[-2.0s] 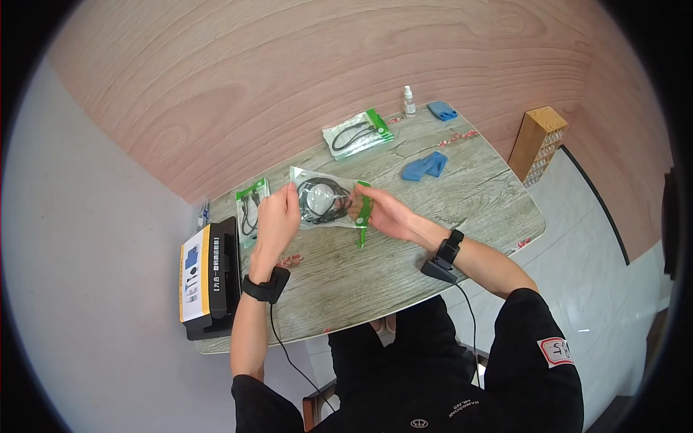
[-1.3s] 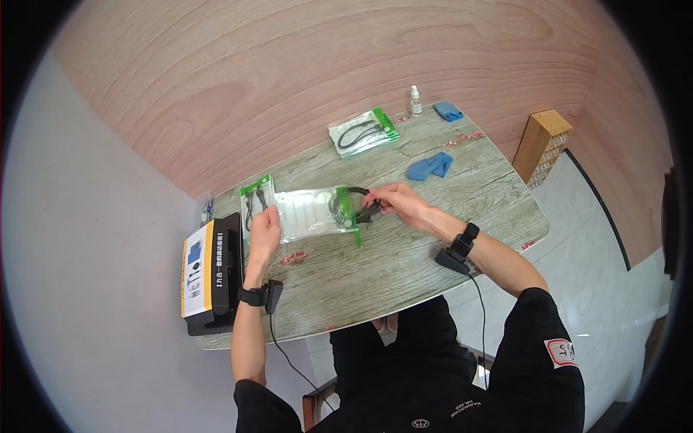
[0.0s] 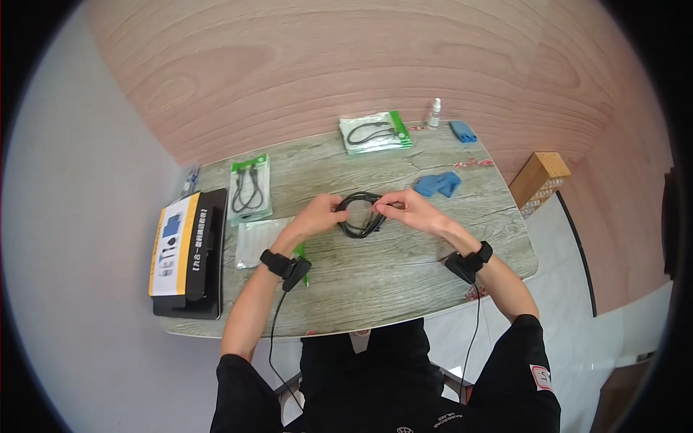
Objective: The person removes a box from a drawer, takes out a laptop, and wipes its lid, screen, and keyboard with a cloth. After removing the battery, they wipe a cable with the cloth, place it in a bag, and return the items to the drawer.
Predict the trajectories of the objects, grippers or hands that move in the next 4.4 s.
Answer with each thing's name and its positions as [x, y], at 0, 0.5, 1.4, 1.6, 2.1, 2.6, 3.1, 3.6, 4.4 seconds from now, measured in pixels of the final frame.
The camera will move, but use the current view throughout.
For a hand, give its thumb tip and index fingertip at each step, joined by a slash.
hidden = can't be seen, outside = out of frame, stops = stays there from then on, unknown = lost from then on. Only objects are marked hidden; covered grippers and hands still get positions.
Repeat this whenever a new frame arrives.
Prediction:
coiled black cable: [360, 214] [358, 208] [349, 201] [347, 199] [347, 195] [344, 203] [337, 179] [343, 187] [350, 200]
blue cleaning cloth: [437, 184] [433, 187] [387, 179] [384, 155] [359, 167] [351, 203] [355, 189] [359, 191] [360, 193]
left hand: [351, 214]/[347, 217] [349, 203]/[345, 211] [344, 190]/[345, 199] [342, 188]/[342, 198] [344, 183]/[349, 196] [340, 186]/[341, 197] [322, 154]/[323, 174] [327, 164]/[322, 186] [340, 169]/[331, 195]
right hand: [380, 208]/[376, 209] [441, 188]/[437, 180] [372, 164]/[370, 164] [376, 150]/[375, 156] [354, 161]/[363, 167] [348, 189]/[352, 186] [359, 165]/[346, 178] [362, 165]/[349, 179] [355, 165]/[349, 187]

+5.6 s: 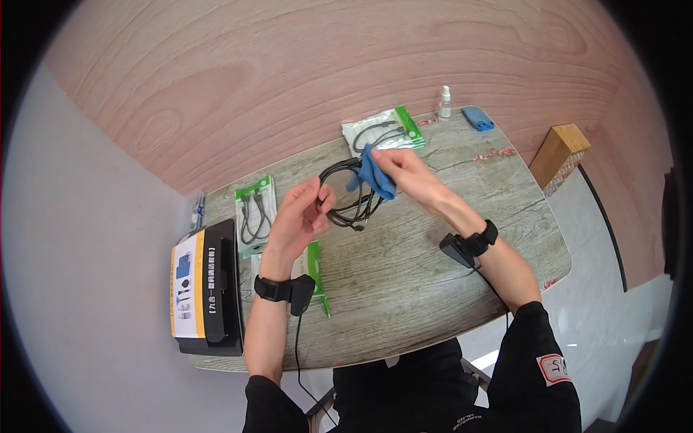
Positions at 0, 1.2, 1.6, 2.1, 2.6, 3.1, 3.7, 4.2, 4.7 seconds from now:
coiled black cable: [349, 194] [342, 183] [340, 177] [332, 171] [303, 159] [336, 166] [340, 184] [341, 191] [330, 182]
blue cleaning cloth: [374, 173] [343, 208] [346, 200] [343, 186] [346, 187] [367, 173] [369, 161] [373, 189] [427, 181]
left hand: [313, 176]/[319, 198] [335, 184]/[349, 192] [315, 178]/[327, 185] [304, 174]/[311, 187] [273, 171]/[287, 185] [303, 174]/[311, 191] [305, 174]/[305, 197] [303, 173]/[305, 195] [290, 174]/[294, 193]
right hand: [372, 153]/[370, 179] [338, 206]/[335, 209] [342, 220]/[353, 207] [358, 201]/[361, 190] [352, 181]/[359, 207] [367, 157]/[356, 180] [372, 142]/[378, 179] [357, 183]/[374, 203] [421, 186]/[427, 182]

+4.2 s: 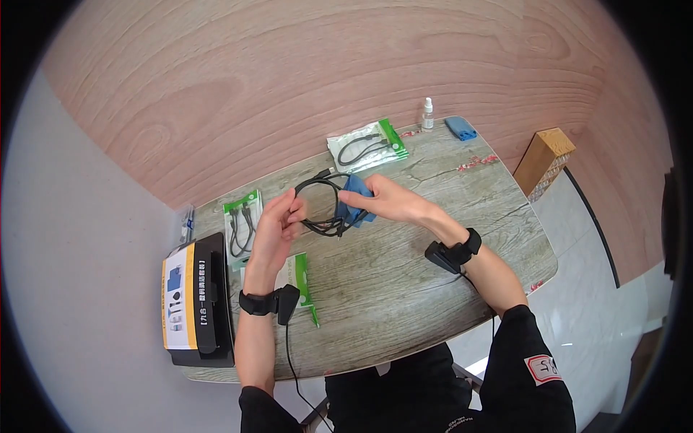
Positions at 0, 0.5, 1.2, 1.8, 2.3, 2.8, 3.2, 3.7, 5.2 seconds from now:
coiled black cable: [326, 204] [315, 195] [323, 233] [331, 245] [334, 246] [336, 246] [338, 246] [338, 248] [343, 250]
blue cleaning cloth: [356, 201] [409, 193] [432, 210] [437, 206] [444, 222] [447, 222] [450, 226] [447, 226] [458, 227]
left hand: [290, 187]/[292, 209] [277, 188]/[281, 206] [288, 222]/[292, 241] [298, 232]/[301, 251] [301, 230]/[304, 251] [305, 230]/[308, 251] [306, 230]/[309, 250] [309, 229]/[309, 252] [306, 315]/[286, 255]
right hand: [341, 196]/[358, 215] [404, 196]/[410, 192] [435, 203]/[446, 193] [444, 197]/[444, 192] [446, 213]/[447, 208] [451, 213]/[446, 203] [456, 217]/[442, 208] [454, 218]/[442, 197] [340, 223]/[345, 239]

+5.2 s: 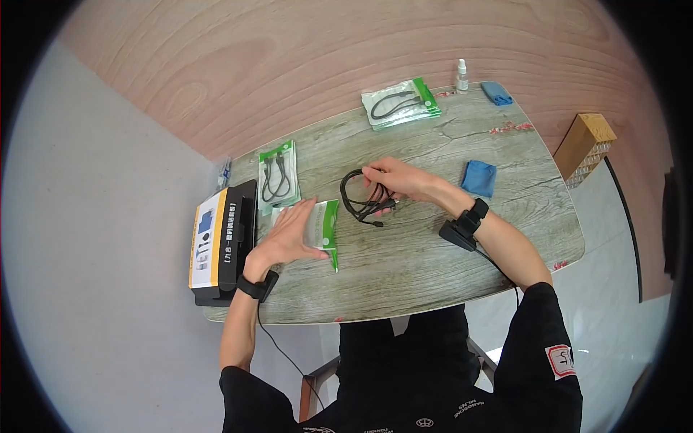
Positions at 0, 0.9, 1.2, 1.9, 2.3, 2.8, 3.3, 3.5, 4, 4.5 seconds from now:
coiled black cable: [366, 196] [357, 148] [353, 146] [345, 168] [344, 174] [365, 135] [364, 195] [370, 204] [367, 209] [358, 206]
clear bag with torn green top: [304, 226] [319, 213] [320, 225] [326, 236] [331, 237] [317, 223] [315, 207] [324, 212] [329, 218] [320, 217]
left hand: [325, 259]/[312, 199] [335, 228]/[321, 181] [300, 210]/[343, 204] [294, 196]/[354, 213] [302, 197]/[360, 214] [322, 236]/[327, 195] [332, 238]/[315, 179] [344, 242]/[327, 183] [359, 247]/[337, 182] [356, 242]/[327, 180]
right hand: [364, 169]/[369, 186] [376, 123]/[368, 143] [375, 119]/[365, 141] [355, 145]/[357, 164] [351, 154]/[355, 175] [384, 106]/[376, 127] [356, 161]/[365, 183] [356, 171]/[367, 193] [354, 177]/[367, 197] [356, 186]/[360, 199]

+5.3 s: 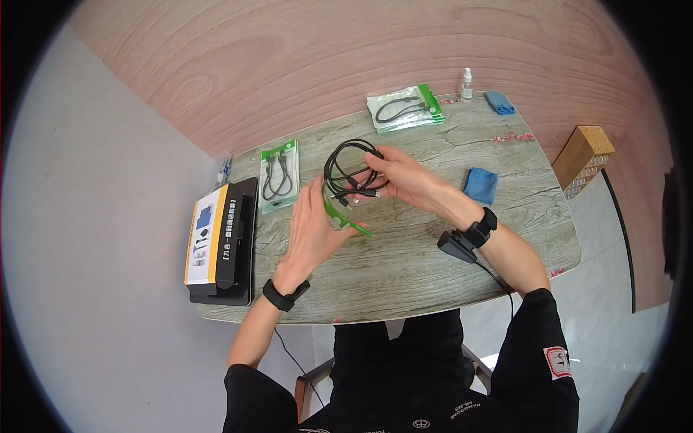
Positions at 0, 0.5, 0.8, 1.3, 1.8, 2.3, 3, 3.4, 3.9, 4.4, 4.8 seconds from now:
coiled black cable: [353, 170] [352, 178] [353, 179] [354, 187] [356, 183] [355, 195] [358, 205] [360, 211] [354, 213] [336, 202] [323, 193]
clear bag with torn green top: [319, 215] [315, 216] [318, 218] [316, 217] [323, 218] [322, 212] [324, 218] [326, 221] [328, 220] [332, 221] [326, 193]
left hand: [362, 228]/[320, 175] [363, 225]/[317, 176] [367, 225]/[323, 176] [360, 221]/[320, 177] [364, 223]/[326, 178] [367, 228]/[330, 178] [362, 245]/[335, 180] [365, 243]/[346, 177] [369, 247]/[346, 177] [378, 245]/[356, 174] [287, 188]/[278, 183]
right hand: [368, 153]/[358, 162] [360, 161]/[359, 169] [360, 165]/[361, 173] [353, 178]/[359, 191] [358, 172]/[352, 185] [349, 196]/[351, 212] [352, 205]/[357, 207] [359, 198]/[369, 208] [361, 214]/[364, 219] [360, 220]/[354, 218] [351, 186]/[343, 189]

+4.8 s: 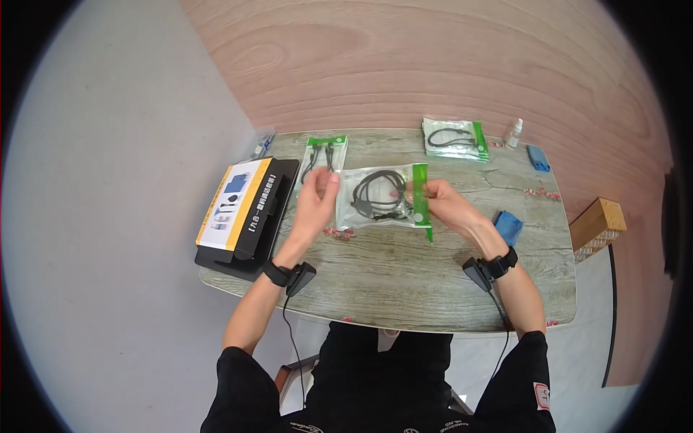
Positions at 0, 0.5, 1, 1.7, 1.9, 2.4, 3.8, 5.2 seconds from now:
coiled black cable: [379, 195] [375, 204] [375, 190] [383, 152] [373, 151] hidden [390, 139] [390, 139]
clear bag with torn green top: [382, 196] [385, 206] [382, 191] [388, 151] [379, 150] hidden [396, 140] [396, 140]
green-topped packet of black cable: [323, 162] [323, 162] [323, 162] [323, 162] [322, 163] [324, 162] [383, 214] [376, 196]
left hand: [340, 179]/[328, 172] [364, 191]/[374, 193] [367, 183]/[373, 183] [344, 186]/[326, 163] [338, 188]/[320, 167] [338, 184]/[319, 169] [369, 245]/[360, 204] [337, 166]/[338, 191]
right hand: [404, 196]/[394, 197] [403, 202]/[406, 210] [410, 188]/[403, 201] [403, 143]/[410, 152] [390, 158]/[396, 140] unknown

